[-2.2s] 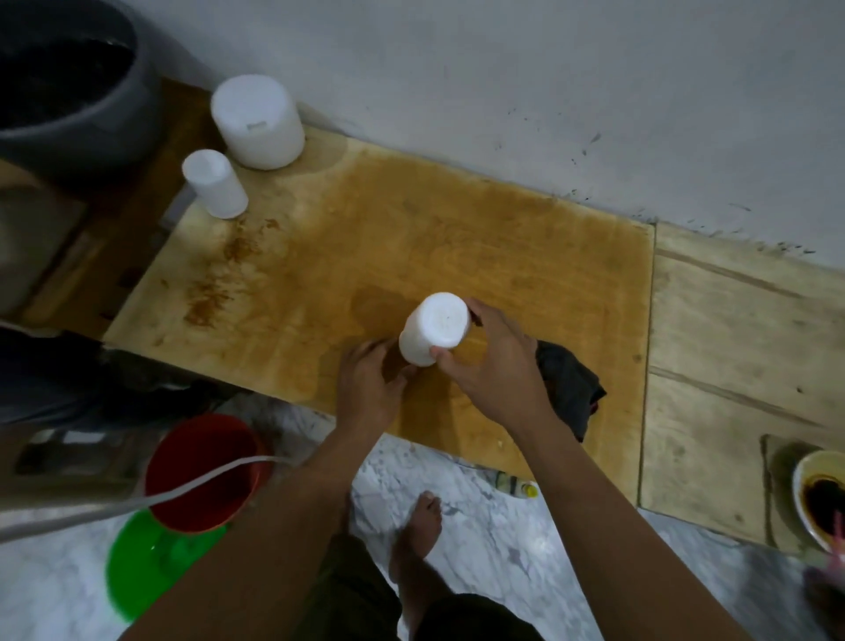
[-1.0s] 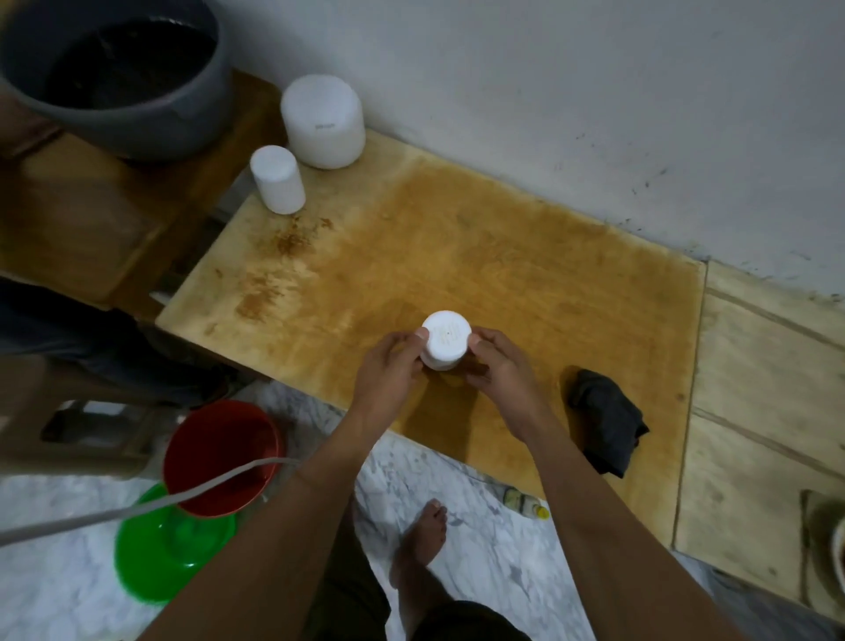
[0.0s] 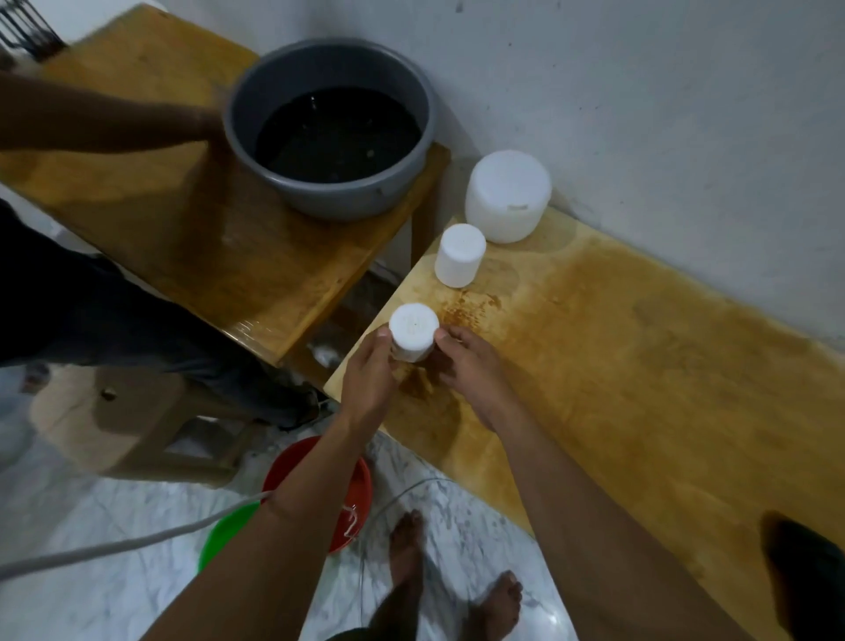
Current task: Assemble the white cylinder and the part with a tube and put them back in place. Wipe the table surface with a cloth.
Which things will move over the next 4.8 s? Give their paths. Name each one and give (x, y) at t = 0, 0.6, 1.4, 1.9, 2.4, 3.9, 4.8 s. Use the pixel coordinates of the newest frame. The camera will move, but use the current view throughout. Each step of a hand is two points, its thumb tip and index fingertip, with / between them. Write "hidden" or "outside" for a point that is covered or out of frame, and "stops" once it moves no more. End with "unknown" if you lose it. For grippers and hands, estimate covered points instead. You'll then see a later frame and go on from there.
dark cloth: (811, 582) (811, 582) (769, 588) (702, 426) (657, 293) (613, 289) (519, 467)
left hand: (382, 326)/(395, 320) (488, 386)/(485, 378) (606, 454)/(603, 414) (586, 370)/(580, 341) (563, 305)/(557, 289) (544, 299)/(546, 268) (489, 395)/(493, 363)
right hand: (434, 329)/(431, 327) (551, 399)/(548, 385) (813, 570)/(823, 572) (740, 397)/(746, 410) (675, 253)/(703, 260) (590, 285)/(603, 262) (500, 478)/(507, 453)

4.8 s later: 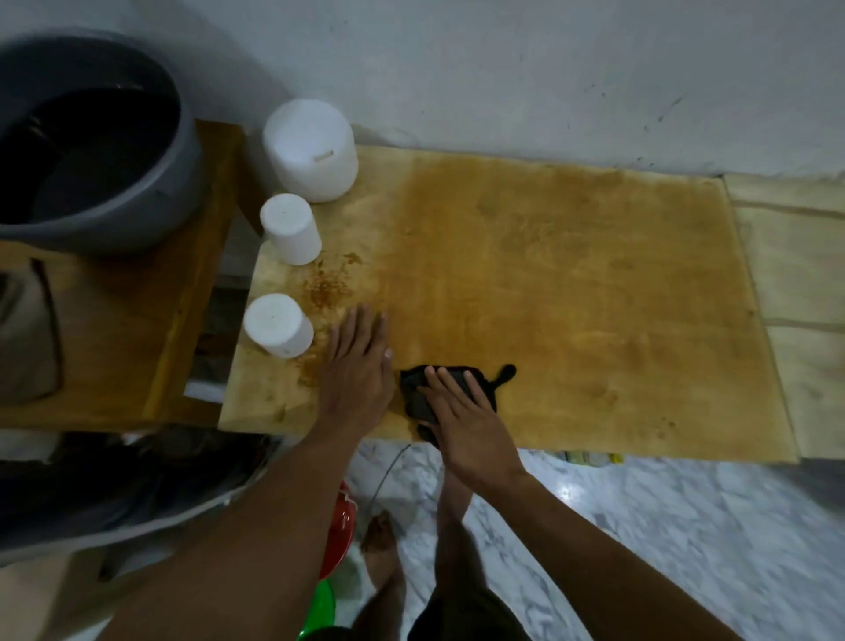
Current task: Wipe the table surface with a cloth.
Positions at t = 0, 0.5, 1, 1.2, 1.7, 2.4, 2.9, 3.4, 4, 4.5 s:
dark cloth: (446, 395) (491, 341) (503, 165) (500, 170) (500, 231) (498, 445) (541, 261) (539, 175) (546, 243) (535, 409)
left hand: (385, 347)/(378, 316) (417, 295)/(412, 277) (443, 238)/(431, 210) (439, 240)/(429, 211) (452, 259)/(441, 228) (442, 358)/(433, 321) (482, 275)/(470, 246) (492, 224)/(480, 194) (491, 267)/(478, 234) (482, 377)/(465, 337)
right hand: (428, 414)/(427, 389) (491, 316)/(484, 290) (482, 158)/(498, 140) (473, 172)/(486, 151) (480, 248)/(483, 221) (512, 481)/(481, 439) (558, 270)/(548, 242) (521, 182)/(527, 158) (526, 257)/(532, 227) (532, 443)/(520, 404)

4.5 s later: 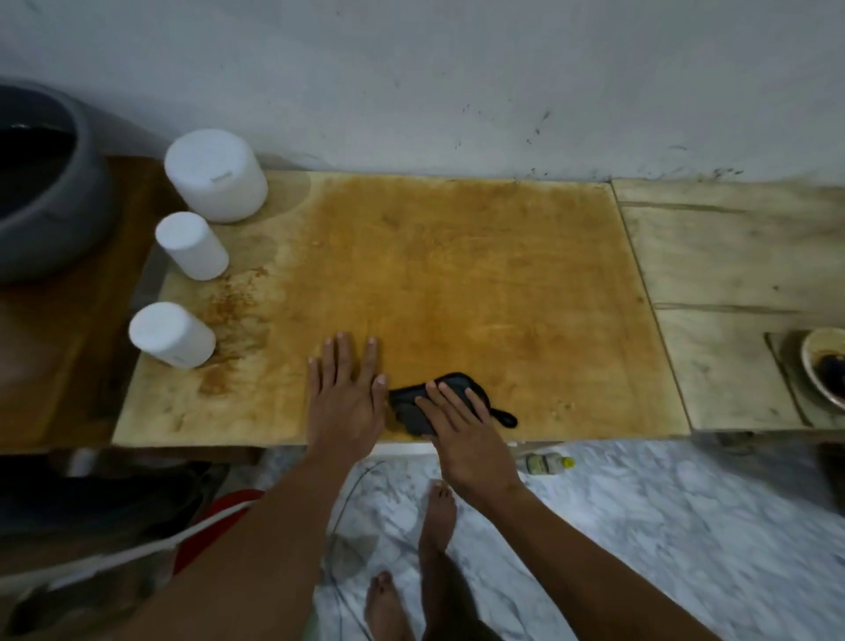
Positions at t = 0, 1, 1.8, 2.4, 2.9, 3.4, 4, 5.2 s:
dark cloth: (437, 402) (474, 179) (485, 255) (492, 439) (530, 241) (511, 185) (525, 275) (568, 192)
left hand: (380, 374)/(367, 337) (441, 233)/(431, 210) (440, 281)/(425, 252) (430, 381)/(411, 348) (483, 266)/(465, 241) (482, 236)/(466, 213) (487, 307)/(471, 277) (519, 249)/(504, 227)
right hand: (435, 436)/(423, 399) (471, 191)/(478, 176) (472, 275)/(470, 251) (517, 481)/(476, 437) (548, 250)/(534, 226) (504, 196)/(502, 181) (516, 297)/(512, 272) (586, 208)/(578, 180)

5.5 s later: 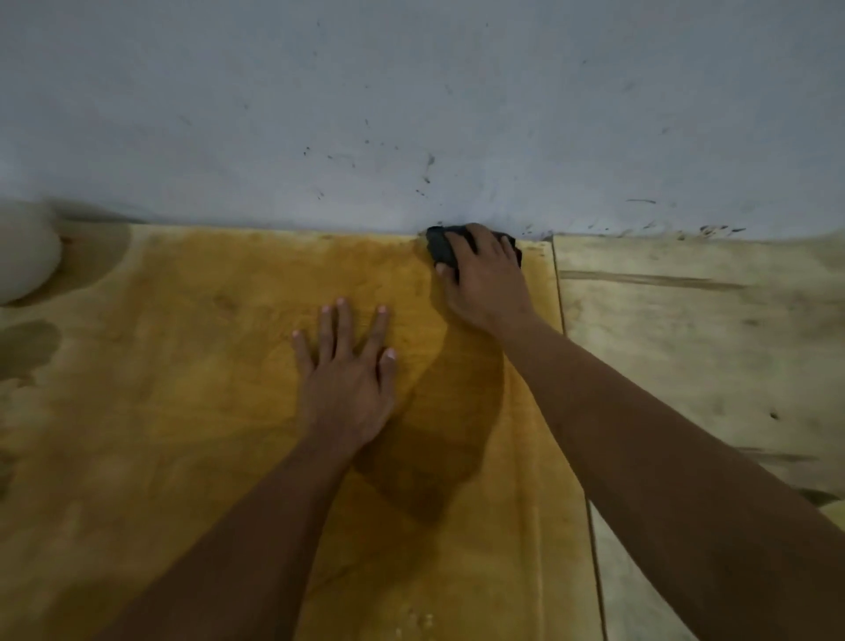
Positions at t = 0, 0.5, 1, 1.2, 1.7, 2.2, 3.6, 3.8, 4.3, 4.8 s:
dark cloth: (465, 246) (461, 323) (435, 580) outside (497, 372) (495, 248) outside outside outside (515, 600)
left hand: (390, 347)/(376, 305) (390, 380)/(379, 335) (346, 570)/(337, 499) (344, 561)/(325, 497) (417, 398)/(404, 352) (442, 327)/(429, 287) outside/(406, 564) (406, 625)/(397, 561) (516, 633)/(513, 611) (464, 606)/(447, 577)
right hand: (446, 266)/(453, 240) (437, 351)/(442, 314) (414, 632)/(414, 562) outside (535, 419)/(507, 359) (470, 265)/(484, 238) outside outside outside/(540, 603) (571, 565)/(584, 539)

